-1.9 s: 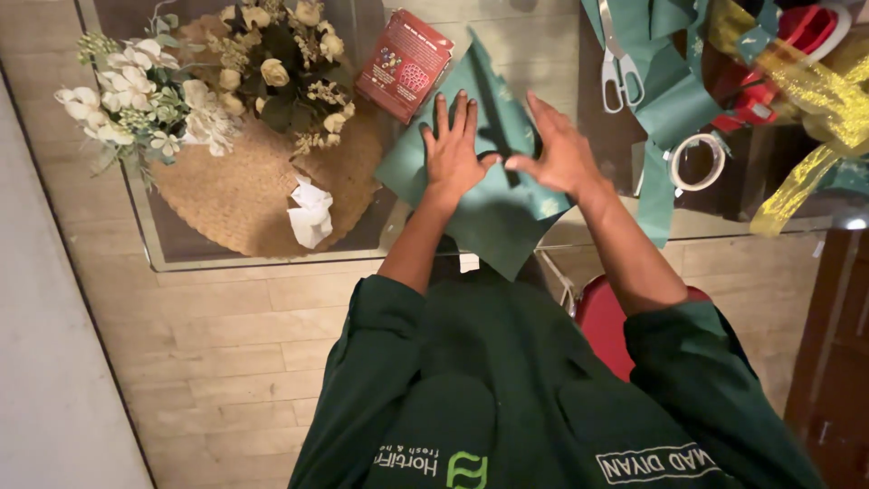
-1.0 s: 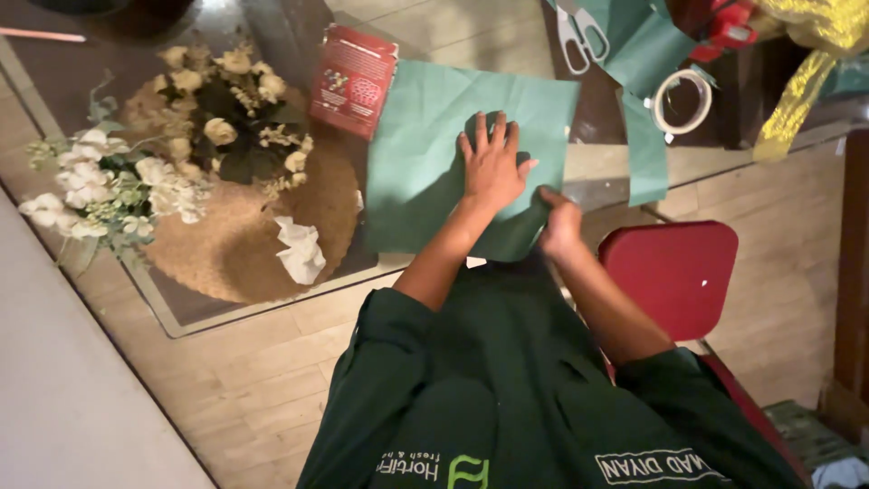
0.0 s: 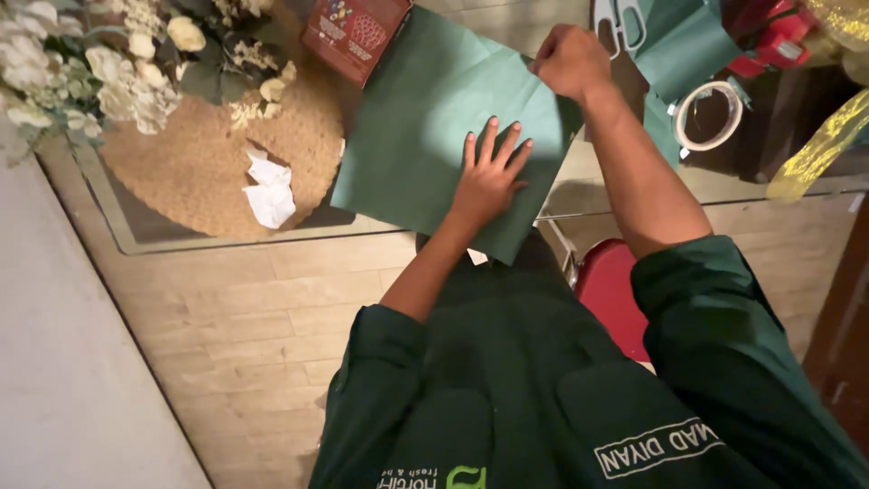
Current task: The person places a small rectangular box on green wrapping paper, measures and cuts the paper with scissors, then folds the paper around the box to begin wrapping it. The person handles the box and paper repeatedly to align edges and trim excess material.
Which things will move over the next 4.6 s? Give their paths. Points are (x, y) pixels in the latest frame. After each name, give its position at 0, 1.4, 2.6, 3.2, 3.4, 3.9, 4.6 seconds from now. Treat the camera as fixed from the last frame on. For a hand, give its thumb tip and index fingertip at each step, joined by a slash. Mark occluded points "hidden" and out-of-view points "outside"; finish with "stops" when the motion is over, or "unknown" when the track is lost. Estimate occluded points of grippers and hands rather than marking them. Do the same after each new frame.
green snowflake wrapping paper sheet: (456, 133) (494, 88) (488, 80) (479, 77) stops
left hand: (524, 186)/(530, 144) (437, 156)/(424, 157) (444, 152)/(434, 111) (531, 136)/(521, 90) (530, 136)/(524, 90) (533, 135)/(525, 85) (540, 137)/(528, 84)
right hand: (533, 66)/(542, 59) (599, 136)/(604, 132) (589, 115)/(595, 118) (581, 112)/(588, 115) (579, 114)/(589, 117) (581, 117)/(590, 121) (584, 123)/(601, 111)

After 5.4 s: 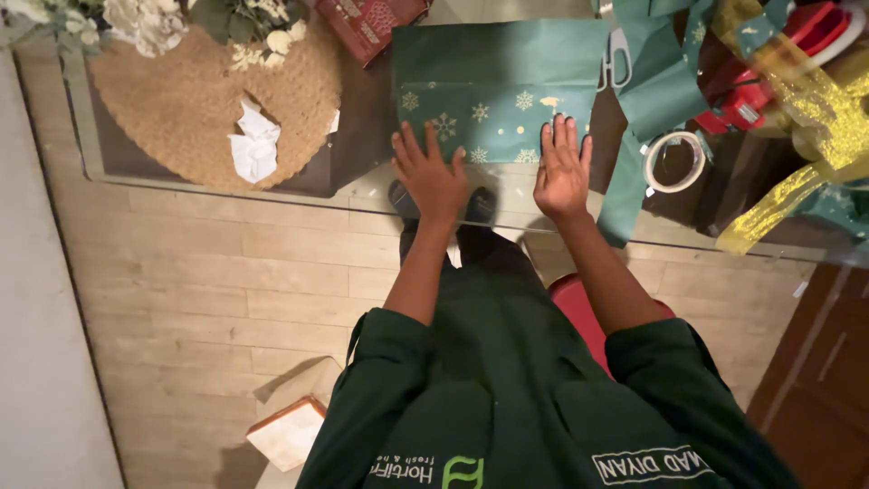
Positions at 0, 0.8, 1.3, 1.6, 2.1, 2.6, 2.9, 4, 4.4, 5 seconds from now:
green snowflake wrapping paper sheet: (496, 91) (487, 95) (486, 100) (485, 103) (483, 106) (493, 111) (490, 122) stops
left hand: (459, 148)/(426, 121) (408, 150)/(400, 160) (409, 167)/(405, 149) (424, 180)/(414, 159) (476, 159)/(424, 134) (472, 170)/(433, 133) (454, 160)/(434, 125) (476, 166)/(435, 119) (466, 178)/(417, 109) (522, 234)/(490, 172)
right hand: (546, 160)/(548, 125) (537, 159)/(537, 130) (545, 162)/(534, 137) (551, 167)/(525, 143) (529, 159)/(530, 140) (531, 167)/(538, 134) (514, 194)/(523, 170) (506, 165)/(498, 124) stops

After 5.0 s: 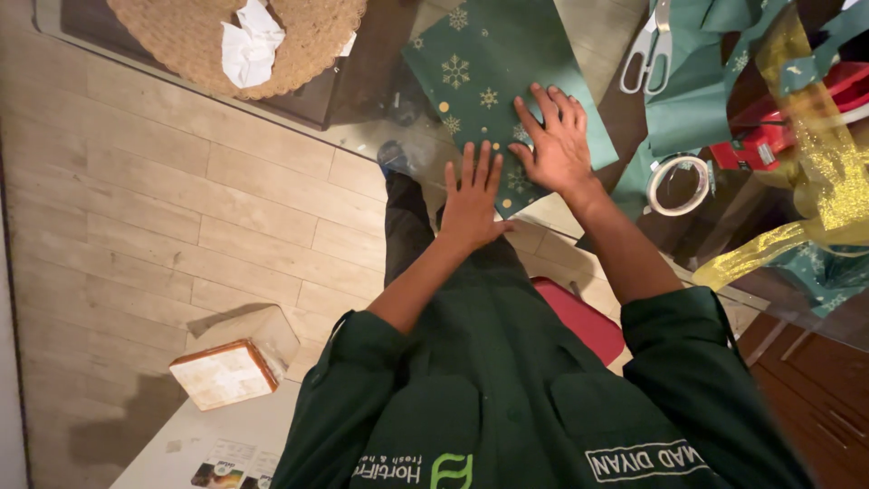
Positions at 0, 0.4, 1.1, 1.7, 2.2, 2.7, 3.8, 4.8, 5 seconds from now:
green snowflake wrapping paper sheet: (508, 95) (506, 100) (504, 92) (515, 82) (550, 77) (567, 102) (578, 99) (544, 101) (548, 104)
left hand: (512, 226)/(497, 152) (489, 148)/(460, 90) (433, 119)/(411, 31) (442, 106)/(429, 21) (464, 99)/(462, 24) (478, 143)/(503, 99) (467, 157)/(484, 114) (455, 83)/(435, 50) (455, 78)/(431, 44)
right hand: (513, 150)/(518, 103) (508, 148)/(518, 102) (445, 122)/(431, 73) (449, 104)/(431, 60) (492, 188)/(487, 137) (512, 225)/(521, 181) (548, 201)/(594, 187) (621, 158)/(627, 150) (634, 140)/(638, 132)

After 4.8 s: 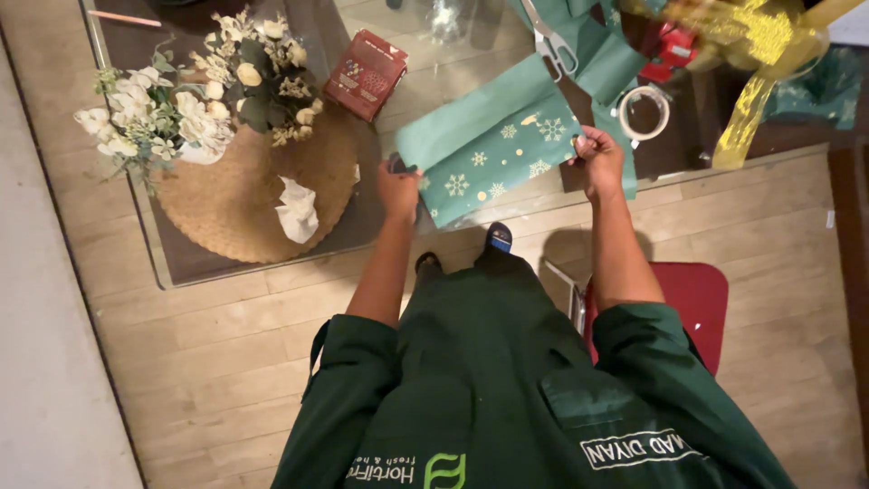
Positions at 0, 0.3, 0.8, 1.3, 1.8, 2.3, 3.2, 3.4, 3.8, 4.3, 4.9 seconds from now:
green snowflake wrapping paper sheet: (489, 141) (492, 141) (485, 134) (494, 121) (459, 126) (447, 143) (436, 139) stops
gray-handled scissors: (545, 35) (545, 35) (545, 35) (545, 35) (545, 35) (545, 35) (545, 35) (510, 40) (515, 51) (529, 68) (519, 258)
left hand: (419, 171)/(394, 160) (416, 168)/(388, 158) (413, 174)/(408, 176) (439, 174)/(434, 174) (386, 189)/(374, 188) (432, 195)/(427, 167) (438, 170)/(443, 100) (437, 172)/(453, 104) (464, 169)/(458, 106) (456, 175)/(485, 153) (487, 199)/(487, 170)
right hand: (577, 140)/(578, 131) (576, 122)/(576, 115) (571, 105)/(570, 99) (478, 148)/(502, 94) (523, 172)/(530, 138) (522, 162)/(508, 126) (503, 102)/(508, 61) (511, 89)/(517, 62) (526, 89)/(534, 68) (534, 95)/(541, 67) (507, 275)/(509, 267)

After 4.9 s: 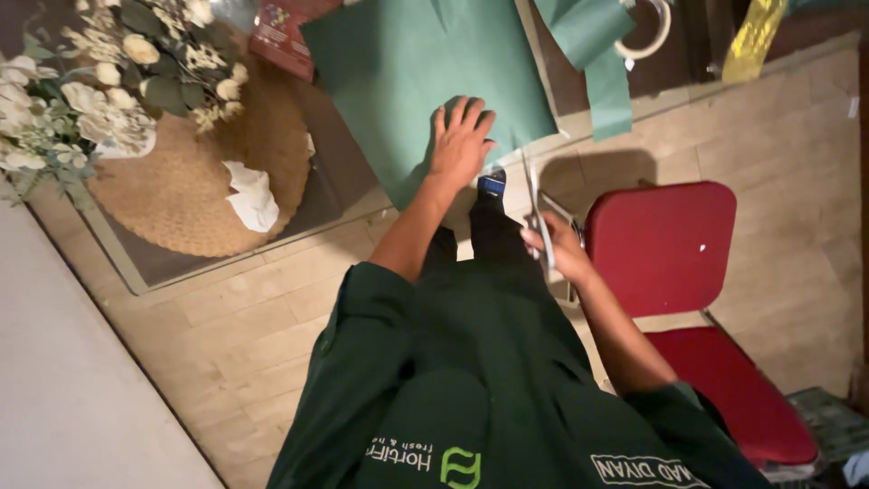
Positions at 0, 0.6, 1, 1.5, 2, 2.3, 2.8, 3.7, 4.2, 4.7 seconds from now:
green snowflake wrapping paper sheet: (429, 84) (430, 78) (423, 77) (427, 67) (431, 57) (425, 61) (419, 68) (420, 73) (422, 71) (428, 70)
gray-handled scissors: (536, 211) (522, 148) (519, 144) (525, 140) (523, 140) (511, 150) (500, 193) (494, 175) (494, 172) (495, 165)
left hand: (497, 149)/(494, 115) (482, 154)/(491, 161) (459, 147)/(474, 151) (431, 144)/(422, 148) (433, 136)/(417, 136) (453, 122)/(441, 127) (463, 124)/(438, 118) (469, 130)/(454, 124) (470, 129)/(457, 123) (474, 133)/(461, 127)
right hand: (524, 232)/(525, 221) (526, 168)/(513, 174) (542, 153)/(514, 168) (547, 146)/(518, 160) (540, 154)/(516, 164) (521, 172)/(507, 176) (496, 223)/(503, 213) (490, 203)/(495, 190) (490, 199)/(495, 189) (491, 193)/(496, 183)

